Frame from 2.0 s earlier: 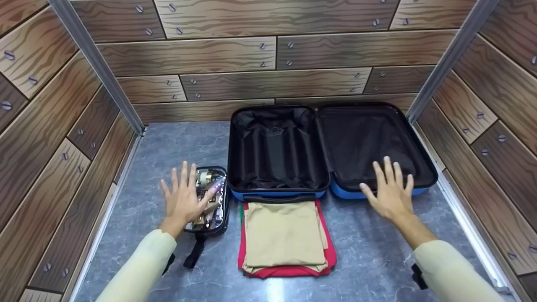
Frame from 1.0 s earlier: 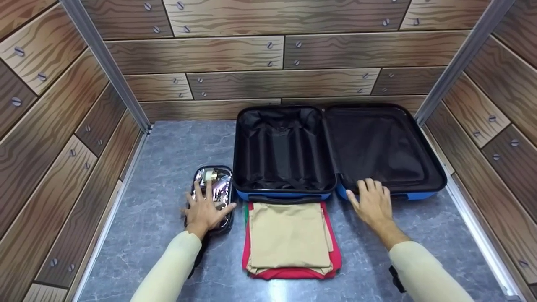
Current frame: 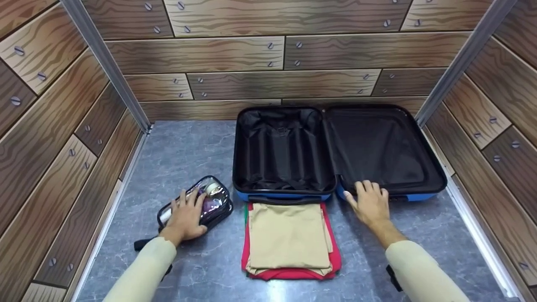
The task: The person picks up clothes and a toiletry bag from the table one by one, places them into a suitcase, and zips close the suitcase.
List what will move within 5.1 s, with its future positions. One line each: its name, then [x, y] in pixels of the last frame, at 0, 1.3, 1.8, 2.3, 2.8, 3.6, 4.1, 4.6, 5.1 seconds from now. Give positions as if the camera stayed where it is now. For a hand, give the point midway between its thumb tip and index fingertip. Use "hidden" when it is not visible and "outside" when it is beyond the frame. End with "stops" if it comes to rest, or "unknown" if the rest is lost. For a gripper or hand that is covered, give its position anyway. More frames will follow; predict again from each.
left hand: [216, 212] [207, 212] [228, 205] [232, 207] [234, 212] [232, 211] [229, 203] [219, 187] [221, 193]

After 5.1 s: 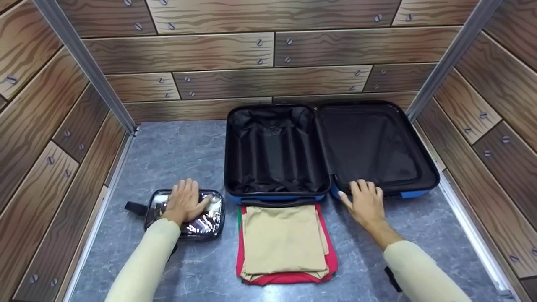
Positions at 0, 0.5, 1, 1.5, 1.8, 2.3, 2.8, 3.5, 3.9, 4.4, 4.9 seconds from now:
clear toiletry bag with black trim: [185, 213] [179, 205] [182, 190] [189, 172] [213, 166] [257, 166] [269, 168] [267, 157] [267, 156] [269, 148] [269, 143]
left hand: [213, 197] [201, 191] [205, 176] [213, 158] [236, 151] [279, 147] [287, 155] [282, 171] [285, 174] [284, 168] [283, 163]

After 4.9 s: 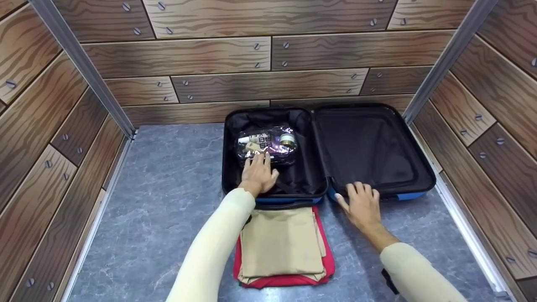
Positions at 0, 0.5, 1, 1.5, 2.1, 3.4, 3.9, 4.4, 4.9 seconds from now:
left hand: [280, 165] [280, 164] [283, 162] [295, 160] [274, 172] [256, 218] [261, 222] stops
right hand: [347, 194] [347, 194] [348, 194] [348, 194] [347, 194] [314, 215] [308, 218] stops

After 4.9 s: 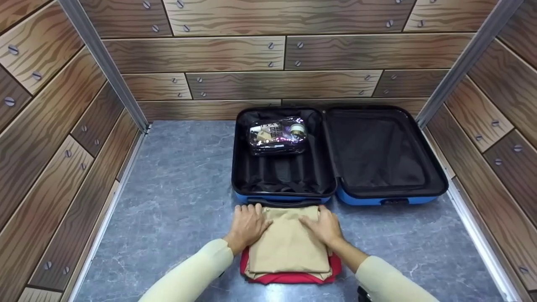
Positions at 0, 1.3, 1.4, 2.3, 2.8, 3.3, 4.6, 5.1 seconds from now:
folded beige garment: [289, 242] [288, 242] [288, 242] [284, 215] [286, 182] [284, 176] [283, 173] [282, 168]
left hand: [272, 218] [272, 217] [273, 217] [270, 193] [270, 167] [269, 157] [267, 153] [266, 149]
right hand: [314, 217] [311, 219] [312, 219] [314, 193] [315, 164] [312, 156] [313, 153] [312, 149]

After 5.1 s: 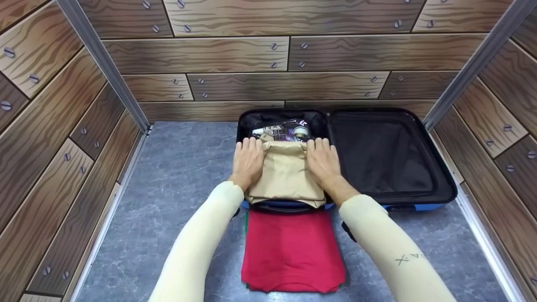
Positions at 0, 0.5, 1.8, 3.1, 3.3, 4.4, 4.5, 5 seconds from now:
folded beige garment: [285, 173] [285, 180] [282, 196] stops
folded red shirt: [292, 250] [292, 250] [292, 250] [292, 257] [292, 256] [292, 255] [292, 249] [290, 198]
left hand: [268, 153] [272, 161] [258, 216] [270, 224] [271, 224] [271, 219] [271, 214] [267, 175]
right hand: [316, 153] [311, 160] [329, 217] [321, 224] [320, 227] [323, 223] [324, 218] [324, 177]

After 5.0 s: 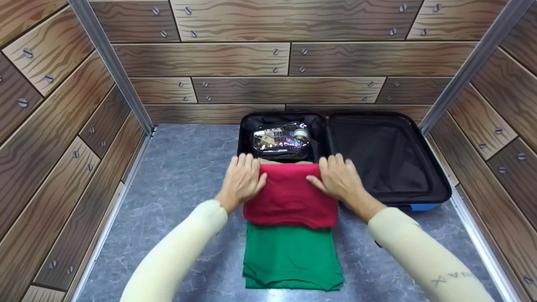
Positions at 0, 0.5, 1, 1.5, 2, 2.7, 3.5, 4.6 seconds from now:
folded red shirt: [289, 195] [289, 174] [288, 177] [288, 171] [288, 173] stops
left hand: [267, 174] [265, 151] [265, 154] [266, 149] [268, 146] [277, 179] [268, 184] [272, 221]
right hand: [323, 176] [322, 151] [321, 155] [321, 150] [321, 149] [307, 181] [315, 187] [322, 223]

